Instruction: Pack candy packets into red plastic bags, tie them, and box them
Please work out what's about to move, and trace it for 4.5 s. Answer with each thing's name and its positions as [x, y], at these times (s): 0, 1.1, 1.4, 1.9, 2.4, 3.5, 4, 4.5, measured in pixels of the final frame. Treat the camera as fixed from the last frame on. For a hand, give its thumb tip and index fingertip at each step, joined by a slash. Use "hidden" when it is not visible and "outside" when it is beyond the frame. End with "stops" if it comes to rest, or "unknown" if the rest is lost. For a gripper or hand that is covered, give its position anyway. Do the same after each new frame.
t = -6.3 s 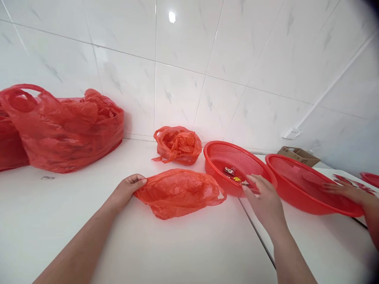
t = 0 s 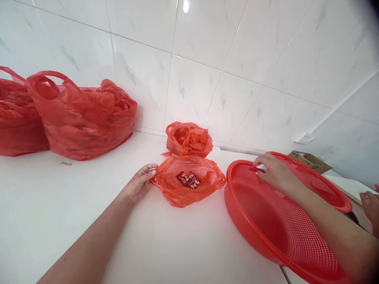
small red plastic bag: [189, 181] [187, 182] [190, 168] [186, 170] [185, 181] [185, 188] [182, 186] [181, 188]
gold and red candy packets: [260, 173] [185, 188] hidden hidden hidden hidden hidden hidden
left hand: [157, 172]/[158, 167] [160, 172]/[161, 162] [164, 142]/[159, 128] [183, 122]/[193, 114] [196, 146]/[198, 134] [186, 165]/[185, 168] [164, 177]/[164, 169] [179, 196]/[182, 184]
right hand: [259, 172]/[254, 169] [211, 163]/[215, 169] [230, 122]/[233, 128] [219, 140]/[213, 137] [191, 152]/[191, 159] [197, 171]/[192, 163] [206, 171]/[209, 159] unknown

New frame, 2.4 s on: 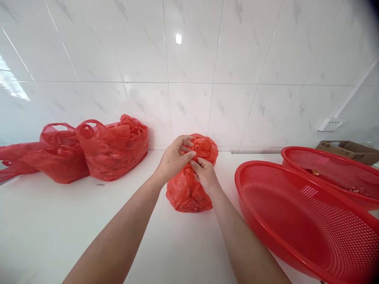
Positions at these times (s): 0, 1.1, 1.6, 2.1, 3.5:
small red plastic bag: [189, 188] [193, 195] [191, 194] [192, 197] [189, 197]
left hand: [194, 155]/[194, 144] [191, 174]/[191, 177] [172, 187]/[172, 180] [191, 205]/[192, 193] [175, 189]/[169, 172]
right hand: [191, 161]/[193, 167] [203, 178]/[197, 172] [212, 177]/[215, 165] unknown

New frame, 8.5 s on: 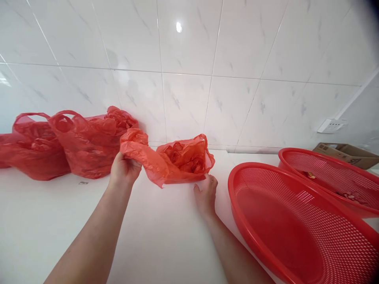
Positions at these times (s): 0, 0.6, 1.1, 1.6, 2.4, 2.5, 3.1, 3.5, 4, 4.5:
red plastic bag with torn handle: [145, 156] [155, 179] [173, 179] [177, 184] [183, 183] [183, 183] [189, 202] [178, 194] [183, 202] [183, 206]
red bag stuffed with spare bags: [185, 161] [184, 149] stops
left hand: [130, 148]/[129, 144] [137, 173]/[140, 174] [154, 177]/[158, 184] [152, 185]/[151, 181] [176, 197]/[181, 193] [175, 196]/[180, 191] [179, 208]/[182, 202] [158, 187]/[158, 178] [180, 209]/[184, 191] [168, 228]/[174, 201]
right hand: [197, 185]/[203, 173] [172, 186]/[174, 168] [199, 183]/[194, 178] [202, 192]/[202, 195] [208, 188]/[206, 190] [214, 184]/[206, 183] [185, 204]/[181, 200] [189, 214]/[189, 208] [187, 203]/[188, 193] [189, 204]/[189, 191]

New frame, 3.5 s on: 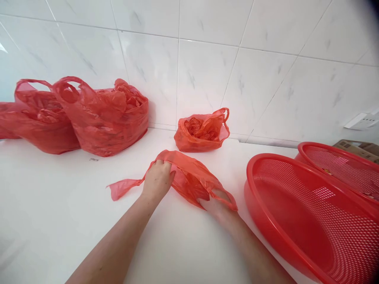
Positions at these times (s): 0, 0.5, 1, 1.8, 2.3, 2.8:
red plastic bag with torn handle: [191, 178] [197, 187] [196, 191] [195, 180] [196, 189] [195, 194]
left hand: [171, 170]/[171, 161] [193, 193]/[197, 177] [181, 209]/[187, 185] [178, 171]/[186, 162] [172, 193]/[181, 184] [190, 179]/[198, 167]
right hand: [203, 199]/[202, 193] [203, 189]/[201, 178] [203, 189]/[202, 176] [208, 192]/[201, 185] [199, 196]/[192, 190] [199, 194]/[197, 198]

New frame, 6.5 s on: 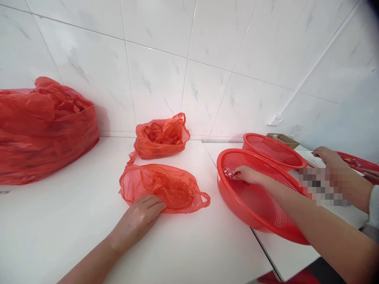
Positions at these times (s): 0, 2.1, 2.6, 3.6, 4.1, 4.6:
red plastic bag with torn handle: [163, 189] [164, 197] [163, 194] [163, 201] stops
red plastic colander basket: [265, 196] [259, 189] stops
red candy packet with white dots: [229, 173] [137, 205] [137, 205] [142, 209] [140, 195] [141, 194]
gold and red candy packets: hidden [247, 169] [175, 188] [175, 196] [174, 197] [171, 189]
left hand: [160, 211]/[168, 211] [158, 213]/[165, 216] [143, 193]/[147, 181] [145, 216]/[144, 213] [149, 195]/[152, 193] [145, 197]/[148, 198]
right hand: [231, 175]/[233, 175] [237, 173]/[245, 171] [176, 186]/[179, 184] [171, 197]/[169, 190] [175, 201]/[167, 194] [174, 191]/[171, 185]

